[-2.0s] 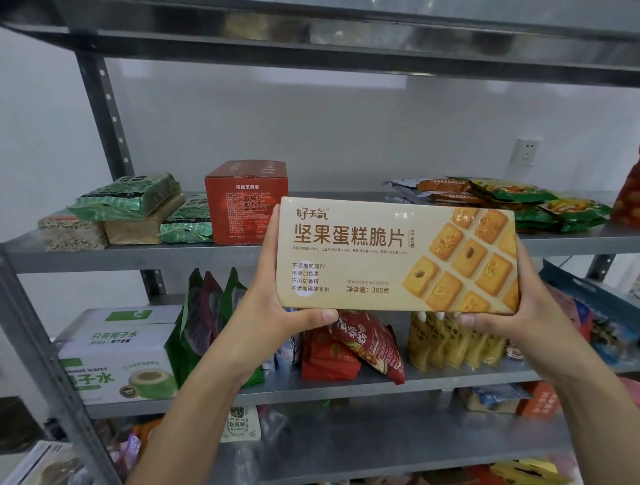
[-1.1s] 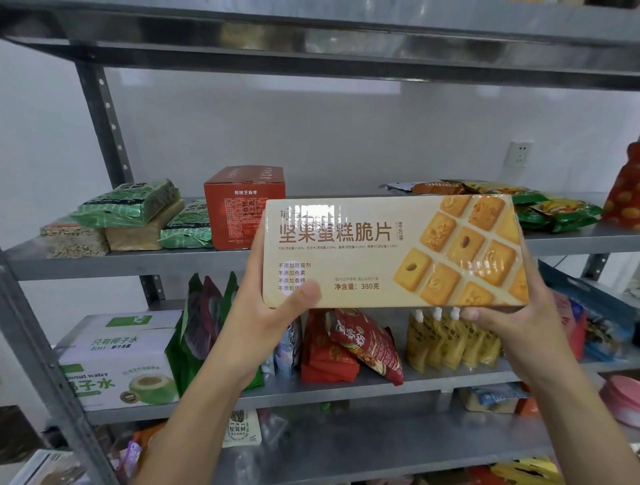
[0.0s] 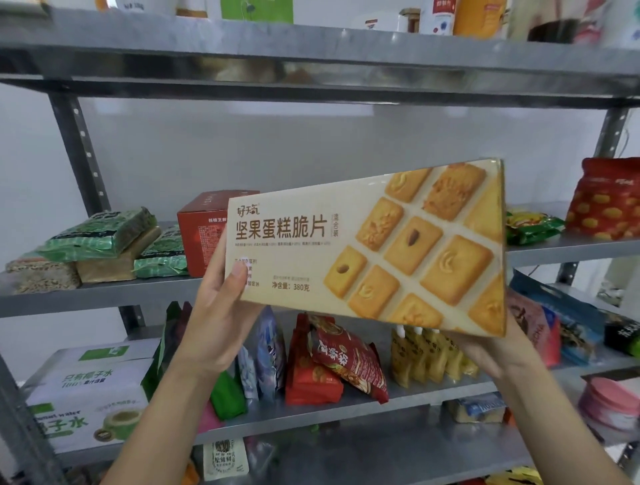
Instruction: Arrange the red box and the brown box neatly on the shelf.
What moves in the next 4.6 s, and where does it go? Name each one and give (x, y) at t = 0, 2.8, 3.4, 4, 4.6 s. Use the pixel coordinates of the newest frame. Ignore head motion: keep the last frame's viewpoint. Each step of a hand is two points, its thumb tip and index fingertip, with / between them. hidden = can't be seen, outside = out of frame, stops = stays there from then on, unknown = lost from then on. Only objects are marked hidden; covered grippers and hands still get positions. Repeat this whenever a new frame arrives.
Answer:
brown and cream cake crisps box: (366, 250) (378, 258) (365, 270) (380, 241) (365, 233)
left hand: (266, 262)/(252, 221) (310, 241)/(318, 251) (297, 232)/(303, 244) (342, 253)/(318, 256) (306, 225)/(312, 238)
right hand: (467, 330)/(433, 273) (441, 218)/(421, 215) (456, 193)/(424, 226) (463, 202)/(453, 234) (449, 219)/(431, 245)

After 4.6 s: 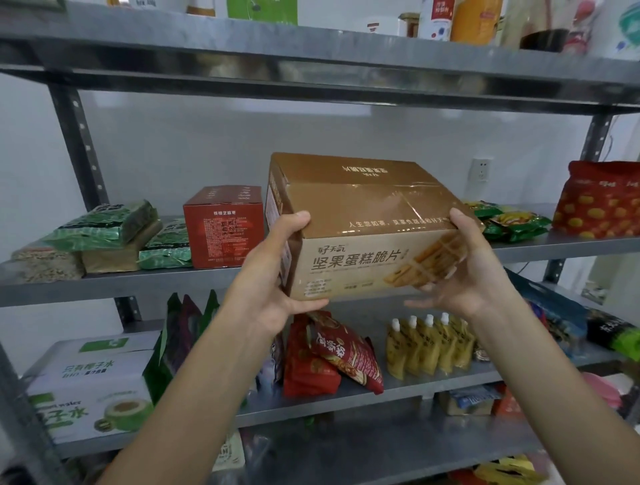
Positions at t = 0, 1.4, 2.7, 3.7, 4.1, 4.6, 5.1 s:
brown and cream cake crisps box: (368, 225) (374, 247) (385, 275) (345, 241) (343, 243) (338, 237) (334, 233)
left hand: (315, 216)/(319, 228) (365, 236)/(328, 243) (287, 206)/(306, 236) (275, 221)/(277, 243) (271, 213)/(288, 235) (306, 259)/(269, 179) (298, 257)/(271, 201)
right hand: (447, 213)/(428, 238) (413, 240)/(392, 262) (486, 234)/(443, 269) (427, 203)/(402, 215) (413, 209)/(399, 218) (378, 244)/(393, 223) (372, 240)/(386, 218)

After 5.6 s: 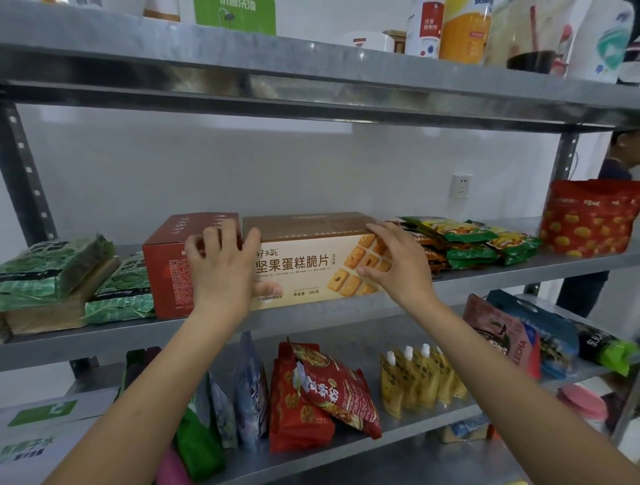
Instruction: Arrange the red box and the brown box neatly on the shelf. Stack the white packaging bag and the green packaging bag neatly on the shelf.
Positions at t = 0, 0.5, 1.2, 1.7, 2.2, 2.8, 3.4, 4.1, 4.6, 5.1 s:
white mushroom seasoning bag: (398, 222) (398, 222) (398, 222) (375, 227) (375, 227) (407, 231) (410, 254) (426, 281) (464, 281) (457, 284)
left hand: (286, 288)/(253, 230) (281, 286)/(250, 229) (371, 228)/(345, 234) (363, 221)/(338, 224) (360, 223)/(338, 222) (358, 221)/(339, 223) (359, 223)/(341, 229) (430, 265)/(430, 260) (462, 261)/(466, 258) (482, 307)/(468, 285)
right hand: (357, 269)/(369, 224) (364, 269)/(369, 223) (412, 234)/(406, 197) (382, 225)/(375, 218) (392, 223)/(384, 218) (431, 222)/(426, 223) (442, 267)/(427, 249) (450, 323)/(467, 274) (480, 340)/(465, 319) (490, 321)/(473, 312)

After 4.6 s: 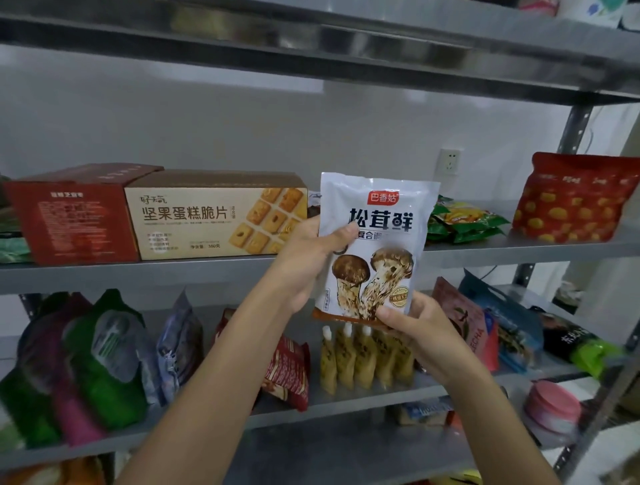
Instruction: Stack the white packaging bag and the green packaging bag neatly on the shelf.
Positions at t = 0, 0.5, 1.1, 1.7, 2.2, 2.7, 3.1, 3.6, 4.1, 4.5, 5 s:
white mushroom seasoning bag: (374, 250) (370, 254) (372, 243) (367, 242) (355, 242) (372, 237) (342, 251) (356, 254) (359, 249) (359, 245) (353, 228)
left hand: (357, 224)/(367, 221) (378, 278)/(372, 254) (373, 280)/(368, 267) (366, 266)/(364, 259) (334, 226)/(344, 225) (339, 234)/(321, 233) (341, 242)/(348, 233) (346, 244)/(356, 240) (350, 267)/(349, 257) (348, 266)/(349, 256) (356, 218)/(350, 221)
right hand: (367, 315)/(367, 293) (385, 294)/(376, 285) (393, 269)/(387, 262) (382, 281)/(379, 268) (377, 282)/(374, 284) (387, 278)/(390, 274) (366, 301)/(366, 279) (374, 278)/(362, 274) (377, 277)/(368, 269) (379, 296)/(365, 282) (375, 276)/(391, 239)

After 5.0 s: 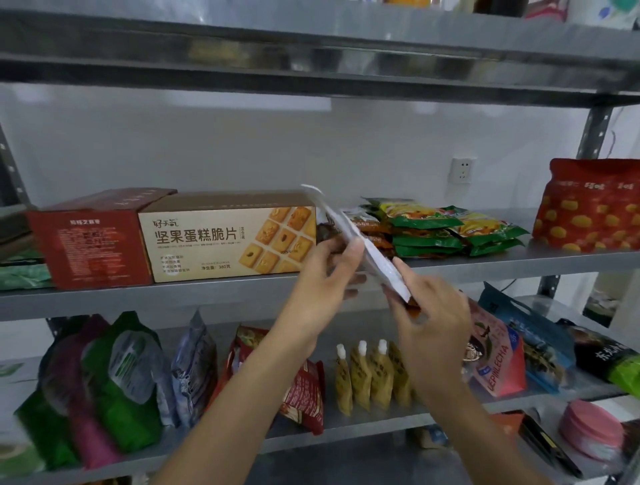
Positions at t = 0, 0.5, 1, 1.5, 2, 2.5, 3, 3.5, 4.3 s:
white mushroom seasoning bag: (362, 247) (367, 221) (447, 178) (440, 187) (445, 194) (523, 195) stops
white mushroom seasoning bag: (352, 220) (352, 220) (352, 220) (352, 220) (348, 224) (352, 245) (370, 268) (370, 292) (384, 250)
left hand: (364, 237)/(359, 239) (349, 239)/(358, 222) (392, 220)/(382, 210) (369, 195)/(355, 214) (367, 237)/(354, 213) (344, 289)/(351, 255) (382, 315)/(386, 263) (358, 307)/(350, 302) (377, 284)/(344, 267)
right hand: (387, 295)/(402, 257) (388, 251)/(380, 247) (408, 211)/(406, 221) (411, 185)/(422, 202) (412, 187)/(426, 206) (456, 172)/(454, 196) (381, 277)/(376, 279) (393, 302)/(382, 302) (398, 281)/(405, 261)

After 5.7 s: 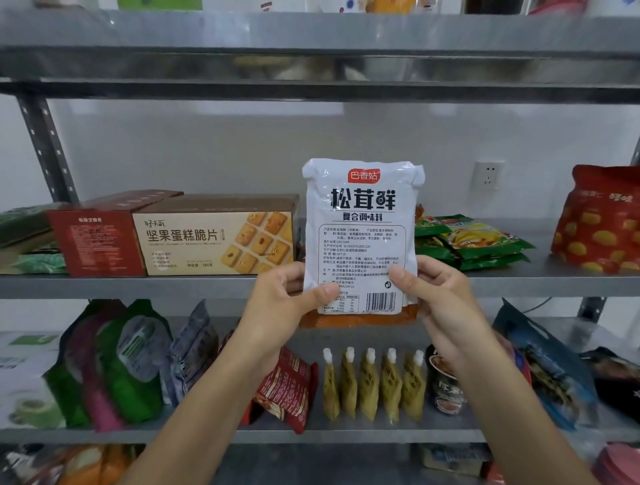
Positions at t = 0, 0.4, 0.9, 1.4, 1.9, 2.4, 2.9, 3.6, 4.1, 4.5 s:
white mushroom seasoning bag: (361, 243) (361, 243) (359, 244) (364, 248) (321, 223) (349, 225) (356, 214) (392, 200) stops
white mushroom seasoning bag: (327, 225) (327, 225) (327, 225) (327, 225) hidden hidden hidden (341, 238) (341, 259) (342, 299)
left hand: (336, 287)/(336, 266) (337, 285)/(337, 267) (338, 286)/(337, 269) (339, 275)/(325, 251) (341, 244)/(339, 240) (338, 249)/(341, 247) (345, 237)/(342, 237) (347, 254)/(340, 224) (326, 287)/(338, 263) (319, 320)/(315, 293)
right hand: (391, 272)/(386, 258) (388, 281)/(380, 256) (377, 305)/(367, 281) (373, 291)/(372, 272) (358, 263)/(336, 246) (371, 251)/(379, 248) (378, 240)/(388, 232) (414, 182)/(418, 189) (368, 256)/(362, 273) (358, 307)/(354, 303)

